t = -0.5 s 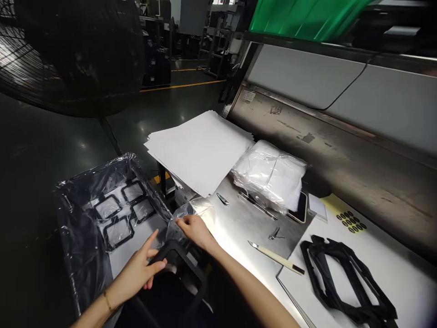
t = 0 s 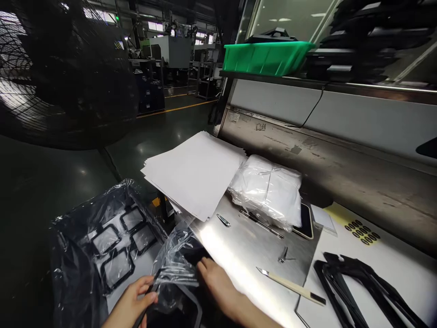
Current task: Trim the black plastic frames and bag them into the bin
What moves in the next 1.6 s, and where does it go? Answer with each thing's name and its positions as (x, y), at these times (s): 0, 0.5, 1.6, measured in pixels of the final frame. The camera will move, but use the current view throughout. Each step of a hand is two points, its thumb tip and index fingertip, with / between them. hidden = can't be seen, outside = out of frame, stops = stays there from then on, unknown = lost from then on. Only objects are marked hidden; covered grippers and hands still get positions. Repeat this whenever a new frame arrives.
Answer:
black plastic frame: (174, 287) (159, 320) (169, 288)
clear plastic bag: (176, 269) (163, 305) (169, 282)
left hand: (156, 288)/(154, 281) (142, 304)/outside (155, 288)/(161, 289)
right hand: (200, 279)/(195, 280) (175, 307)/(163, 307) (163, 257)/(162, 269)

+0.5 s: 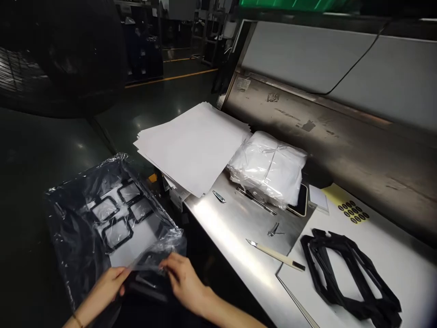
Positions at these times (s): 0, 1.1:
black plastic frame: (152, 278) (162, 252)
clear plastic bag: (156, 266) (162, 248)
left hand: (136, 264)/(128, 283) (149, 252)/(155, 253)
right hand: (166, 269)/(154, 269) (156, 227)/(156, 237)

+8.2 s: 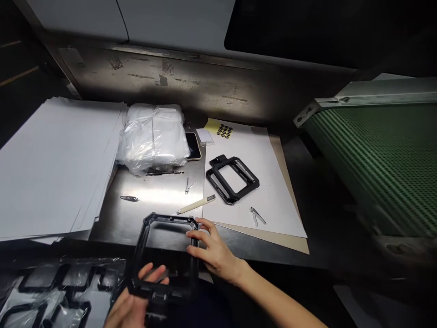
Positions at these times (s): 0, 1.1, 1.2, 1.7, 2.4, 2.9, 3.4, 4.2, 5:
black plastic frame: (166, 260) (164, 260) (163, 260) (163, 260) (163, 260) (163, 262) (164, 260) (162, 257) (159, 254)
cream-handled craft knife: (195, 205) (180, 228) (179, 227) (181, 234) (184, 229) (184, 230) (182, 212) (196, 207) (196, 207)
left hand: (130, 274)/(146, 265) (142, 255)/(151, 256) (142, 255)/(150, 256) (143, 253)/(148, 258) stops
right hand: (197, 251)/(189, 255) (178, 227)/(172, 227) (177, 227)/(172, 228) (174, 231)/(172, 238) (175, 231)/(178, 236) (171, 230)/(178, 236) (176, 218)/(172, 212) (156, 228)/(157, 230) (141, 245)/(143, 247)

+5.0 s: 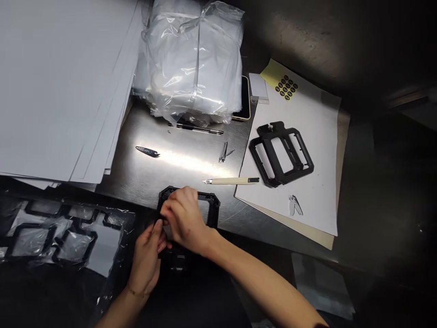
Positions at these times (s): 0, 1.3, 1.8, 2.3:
black plastic frame: (186, 228) hidden (162, 279) hidden
clear plastic bag: hidden (168, 56) (124, 210) (114, 310)
right hand: (166, 215)/(165, 216) (142, 94)/(150, 101) (124, 321)/(156, 288) (143, 223)/(159, 227)

